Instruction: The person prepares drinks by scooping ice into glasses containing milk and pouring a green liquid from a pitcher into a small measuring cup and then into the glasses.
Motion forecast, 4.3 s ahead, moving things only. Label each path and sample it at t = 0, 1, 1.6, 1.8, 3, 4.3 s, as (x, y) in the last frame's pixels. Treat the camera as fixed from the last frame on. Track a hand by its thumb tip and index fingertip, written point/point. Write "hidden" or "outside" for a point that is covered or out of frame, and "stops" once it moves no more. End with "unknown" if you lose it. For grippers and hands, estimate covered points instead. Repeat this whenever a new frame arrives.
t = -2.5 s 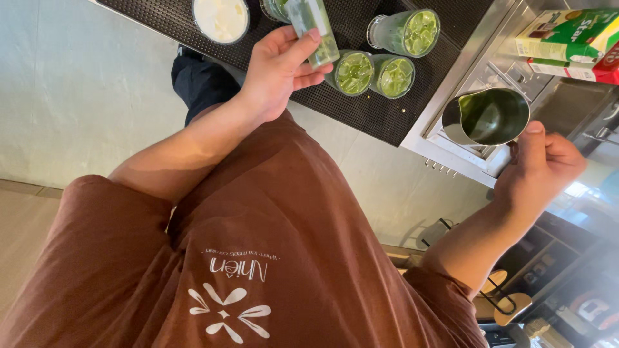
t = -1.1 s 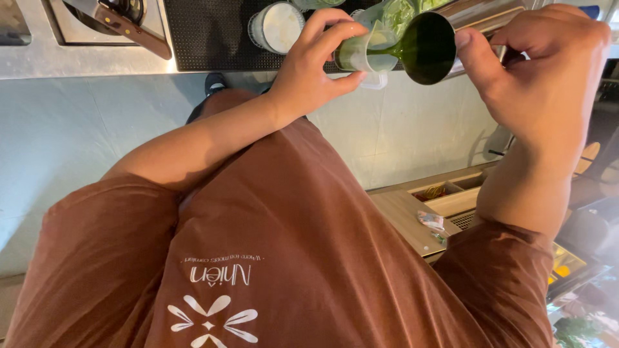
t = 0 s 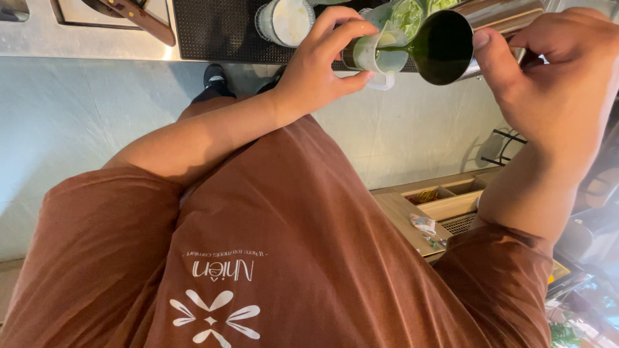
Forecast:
small stainless steel pitcher: (455, 44) (432, 68) (434, 63) (436, 64) (447, 61) (446, 49)
small clear plastic measuring cup: (377, 53) (329, 63) (316, 61) (320, 62) (378, 61) (382, 53)
left hand: (368, 76)/(372, 36) (330, 89)/(327, 52) (318, 69)/(318, 57) (321, 70)/(323, 59) (376, 82)/(381, 41) (377, 77)/(381, 34)
right hand: (497, 59)/(514, 66) (463, 76)/(480, 100) (463, 71)/(480, 98) (465, 72)/(481, 98) (474, 80)/(504, 94) (483, 73)/(504, 87)

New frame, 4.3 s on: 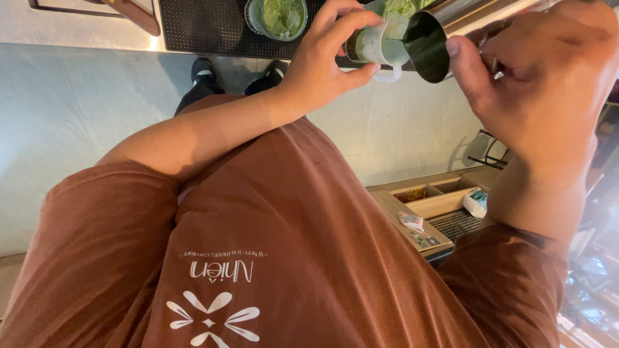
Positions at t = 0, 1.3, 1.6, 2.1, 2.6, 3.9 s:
small stainless steel pitcher: (443, 42) (449, 92) (449, 92) (320, 23) (441, 189) (544, 162)
small clear plastic measuring cup: (378, 45) (418, 125) (440, 156) (392, 171) (450, 178) (580, 157)
left hand: (373, 70)/(377, 25) (401, 136)/(421, 105) (421, 164)/(446, 136) (377, 177)/(401, 151) (433, 184)/(462, 167) (576, 163)/(576, 147)
right hand: (480, 67)/(500, 82) (356, 70)/(352, 78) (341, 107)/(353, 83) (280, 36)/(277, 27) (407, 201)/(395, 202) (553, 178)/(550, 173)

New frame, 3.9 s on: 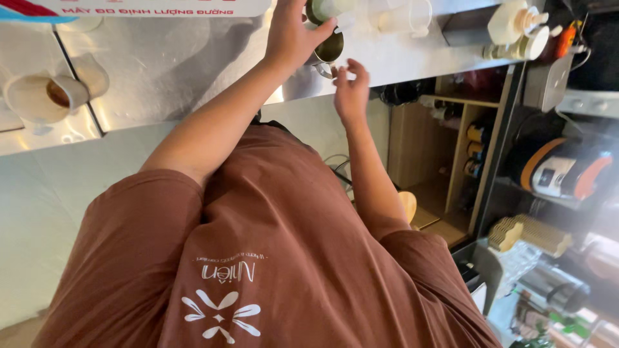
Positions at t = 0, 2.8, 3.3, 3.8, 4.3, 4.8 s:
small stainless steel pitcher: (328, 46) (312, 32) (282, 80) (225, 88) (126, 99) outside
small clear plastic measuring cup: (331, 10) hidden (248, 66) (128, 171) (68, 166) outside
right hand: (347, 64)/(347, 60) (310, 56)/(306, 70) (302, 84)/(316, 95) (250, 81)/(272, 77) (148, 78)/(173, 68) outside

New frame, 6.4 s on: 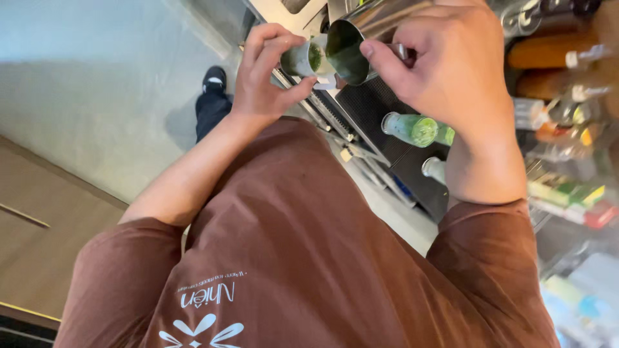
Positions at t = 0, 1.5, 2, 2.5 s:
small stainless steel pitcher: (368, 41) (342, 118) (338, 117) (352, 122)
right hand: (379, 56)/(415, 68) (332, 141)/(320, 141) (328, 138)/(317, 139) (342, 147)/(328, 147)

